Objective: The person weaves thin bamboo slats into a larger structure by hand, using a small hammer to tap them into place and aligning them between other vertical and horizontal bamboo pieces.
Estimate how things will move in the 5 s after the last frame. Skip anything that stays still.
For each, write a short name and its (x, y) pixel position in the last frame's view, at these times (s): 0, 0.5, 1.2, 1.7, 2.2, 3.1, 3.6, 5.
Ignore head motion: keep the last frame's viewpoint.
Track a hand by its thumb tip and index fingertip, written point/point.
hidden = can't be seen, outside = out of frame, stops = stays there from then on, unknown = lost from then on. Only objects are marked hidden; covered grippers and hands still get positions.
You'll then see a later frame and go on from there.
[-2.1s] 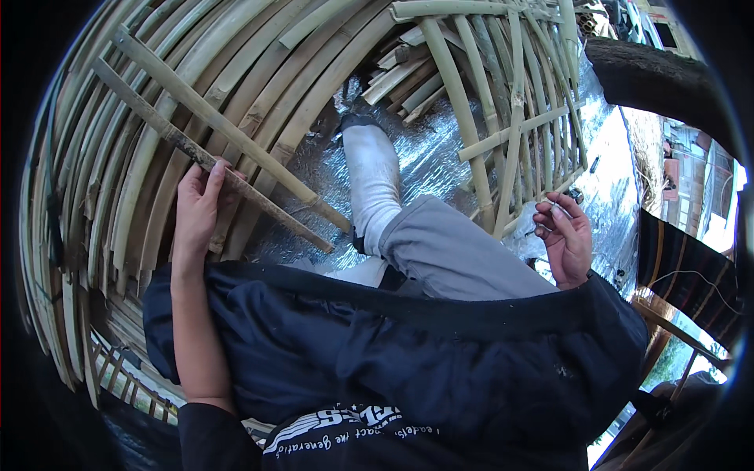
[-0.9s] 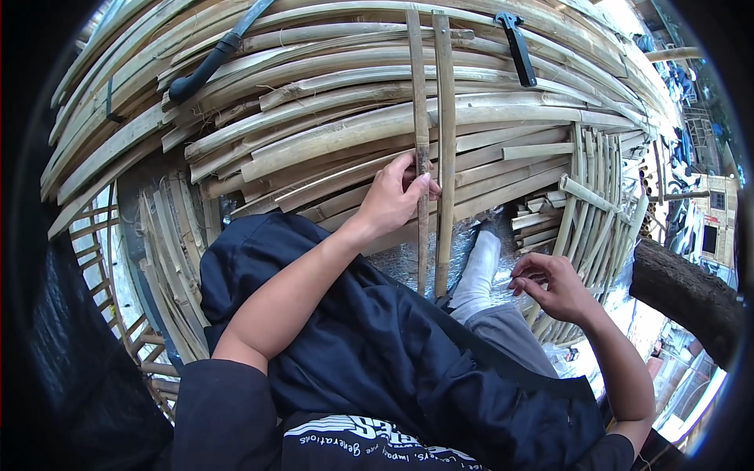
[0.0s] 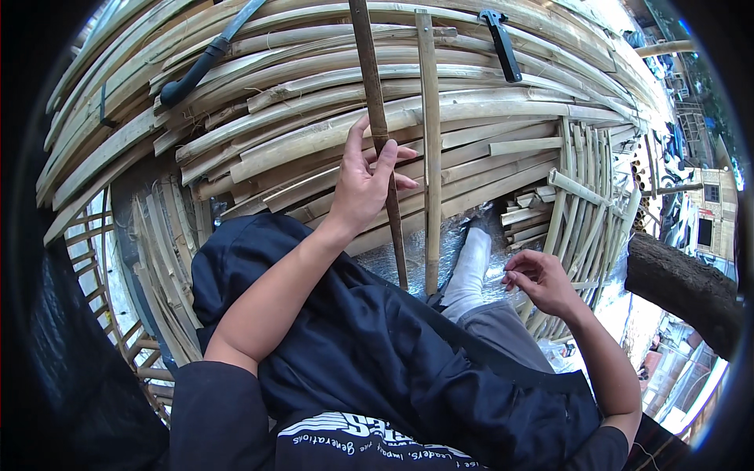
dark mottled bamboo slat: (382, 144) (385, 147) (389, 145) (393, 145) (395, 144) (426, 182) (431, 189) (435, 193)
small metal nail: hidden hidden hidden hidden hidden hidden (495, 12) (478, 35)
left hand: (393, 142)/(381, 120) (401, 148)/(394, 126) (398, 145)/(400, 132) (401, 148)/(403, 136) (402, 147)/(404, 138) (433, 195)/(435, 174) (439, 206)/(439, 181) (442, 208)/(442, 184)

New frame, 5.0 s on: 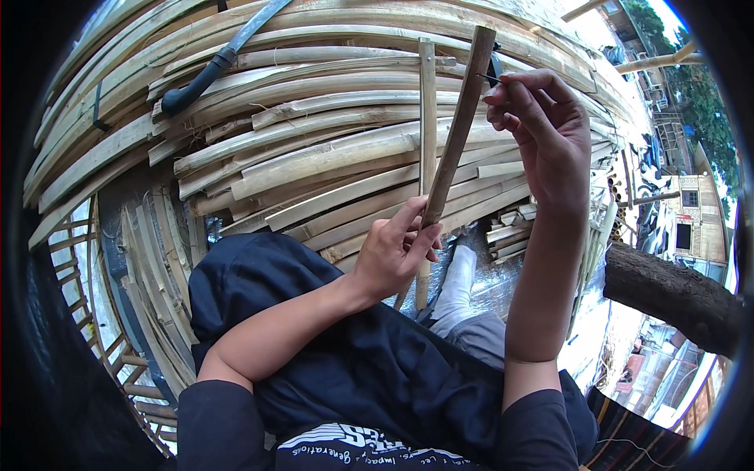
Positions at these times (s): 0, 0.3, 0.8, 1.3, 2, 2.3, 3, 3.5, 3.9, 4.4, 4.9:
dark mottled bamboo slat: (432, 215) (433, 216) (434, 218) (435, 219) (426, 205) (412, 195) (397, 196) (391, 197) (389, 190) stops
small metal nail: (489, 78) (485, 77) (488, 85) (489, 85) (462, 76) (423, 76) hidden hidden hidden (378, 89) (376, 89)
left hand: (439, 229)/(439, 207) (440, 230)/(439, 206) (439, 232)/(441, 210) (440, 232)/(443, 212) (431, 217)/(433, 200) (418, 202)/(417, 190) (404, 206)/(408, 223) (398, 206)/(403, 223) (394, 196)/(400, 213) stops
right hand: (518, 88)/(501, 80) (510, 88)/(495, 79) (504, 88)/(483, 54) (505, 93)/(478, 58) (473, 79)/(450, 59) (429, 75)/(419, 65) (393, 97)/(395, 91) (387, 104)/(392, 104) (381, 93)/(390, 97) (387, 91)/(399, 92) (512, 81)/(521, 84)

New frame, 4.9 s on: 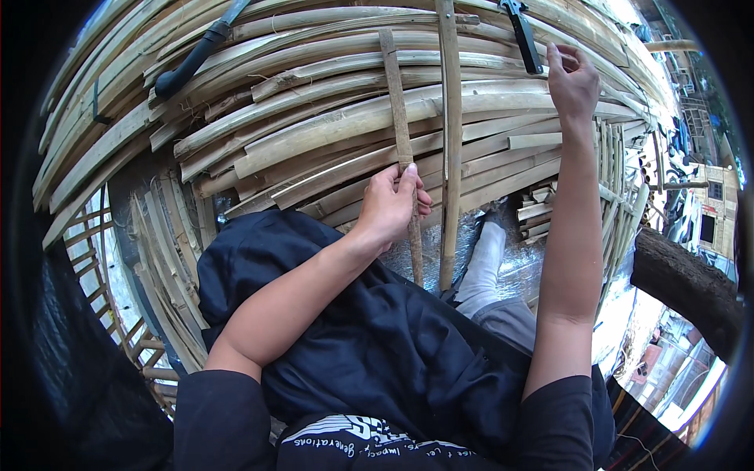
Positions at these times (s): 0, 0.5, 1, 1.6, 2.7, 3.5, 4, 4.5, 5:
dark mottled bamboo slat: (405, 159) (405, 162) (411, 164) (411, 164) (409, 162) (413, 165) (426, 161) (539, 181) (417, 173)
black multi-tool claw hammer: (523, 34) (521, 28) (519, 64) (449, 92) (416, 87) (440, 107) (457, 119) (625, 175) (415, 161)
small metal nail: (390, 52) hidden hidden hidden hidden hidden (419, 53) hidden hidden
left hand: (413, 164)/(419, 186) (412, 168)/(418, 187) (418, 168)/(424, 188) (417, 168)/(424, 190) (416, 166)/(423, 188) (422, 171)/(430, 183) (434, 187)/(440, 191) (427, 157)/(430, 149) (312, 105)/(314, 97)
right hand: (543, 45)/(551, 49) (512, 46)/(533, 45) (512, 87)/(509, 89) (444, 121)/(456, 111) (428, 113)/(442, 99) (439, 127)/(456, 117) (410, 153)/(455, 136) (543, 122)/(580, 113) (406, 166)/(431, 138)

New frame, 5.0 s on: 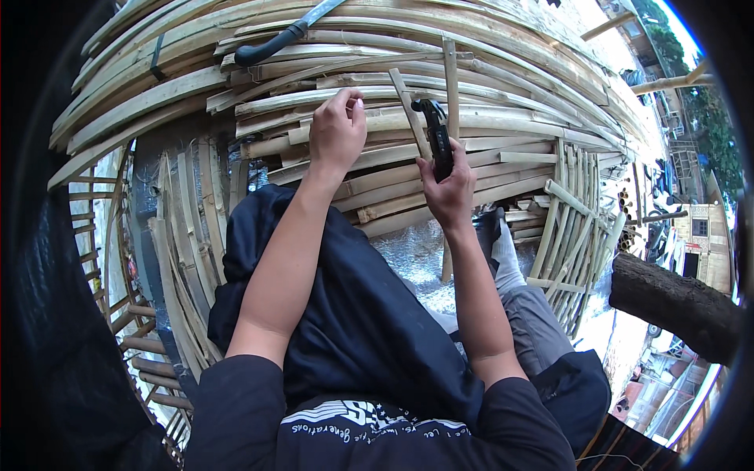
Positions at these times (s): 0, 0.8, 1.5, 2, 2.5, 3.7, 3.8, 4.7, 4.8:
dark mottled bamboo slat: (429, 165) (423, 188) stops
black multi-tool claw hammer: (438, 138) (434, 171) (433, 171) (449, 160) (439, 146) (447, 149) (435, 149) (441, 149) (442, 147)
left hand: (356, 102)/(357, 97) (401, 130)/(407, 111) (405, 124)/(405, 120) stops
right hand: (421, 159)/(441, 140) (417, 189)/(436, 171) (414, 189)/(436, 171) (435, 175)/(450, 161) (434, 164)/(448, 147) (431, 165)/(449, 142) stops

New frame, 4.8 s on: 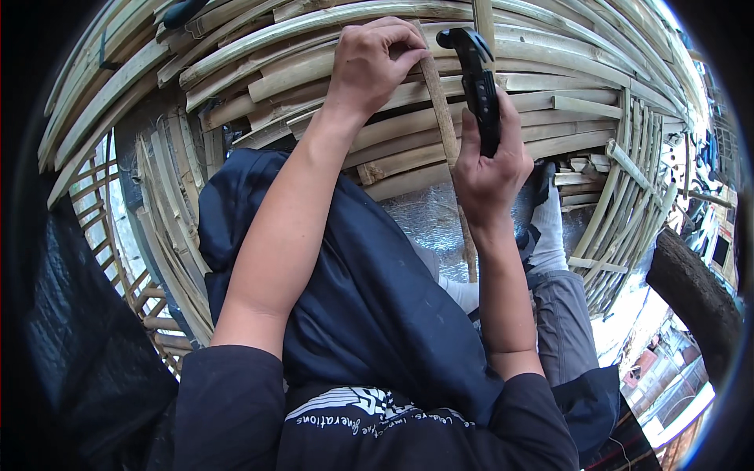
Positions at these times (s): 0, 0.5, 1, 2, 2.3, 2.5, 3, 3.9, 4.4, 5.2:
dark mottled bamboo slat: (451, 150) (455, 155) (458, 147) (461, 133) (470, 131) (473, 133) (468, 141) (458, 146) (456, 148) (459, 154)
black multi-tool claw hammer: (481, 89) (496, 105) (490, 98) (477, 95) (495, 96) (499, 96) (491, 106) (462, 106) (492, 115) (485, 104)
small metal nail: (430, 51) (436, 57) (438, 50) (442, 44) hidden hidden hidden hidden (447, 60) (446, 60)
left hand: (428, 51)/(425, 42) (432, 57)/(428, 49) (439, 49)/(433, 42) (409, 51)/(402, 22) (416, 52)/(406, 25) (417, 52)/(407, 25) (417, 50)/(409, 25) (435, 59)/(439, 45) (442, 61)/(432, 53) (441, 57)/(433, 52)
right hand: (464, 112)/(494, 82) (465, 119)/(500, 88) (466, 122)/(496, 95) (451, 123)/(481, 104) (465, 119)/(485, 103) (468, 122)/(484, 107) (462, 130)/(482, 114) (449, 131)/(475, 114) (464, 128)/(484, 122) (464, 128)/(487, 108)

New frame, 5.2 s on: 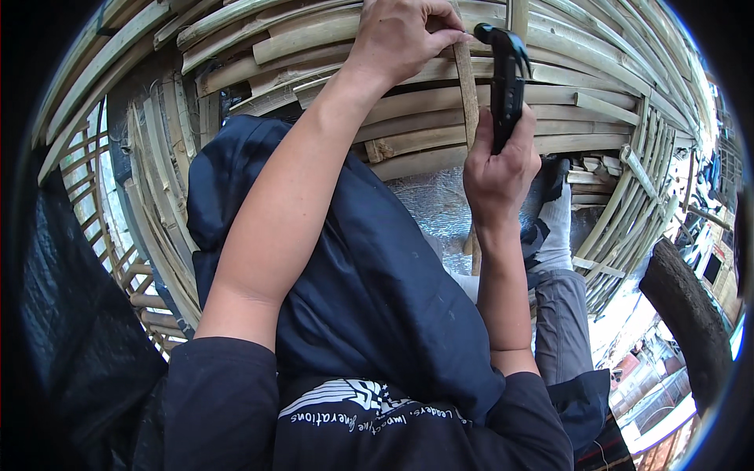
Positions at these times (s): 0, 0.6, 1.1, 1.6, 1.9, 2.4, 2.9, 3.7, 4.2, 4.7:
dark mottled bamboo slat: (474, 137) (471, 138) (472, 143) (476, 146) (477, 145) (476, 145) (477, 148) (471, 145) (475, 155) (477, 154)
black multi-tool claw hammer: (508, 87) (508, 86) (524, 94) (549, 92) (532, 92) (528, 90) (532, 85) (502, 75) (524, 92) (540, 95)
right hand: (483, 110)/(510, 92) (482, 103)/(509, 87) (487, 107)/(511, 92) (503, 110)/(536, 97) (492, 111)/(522, 94) (485, 111)/(509, 93) (498, 106)/(521, 92) (482, 97)/(506, 79) (495, 113)/(520, 96) (495, 109)/(520, 93)

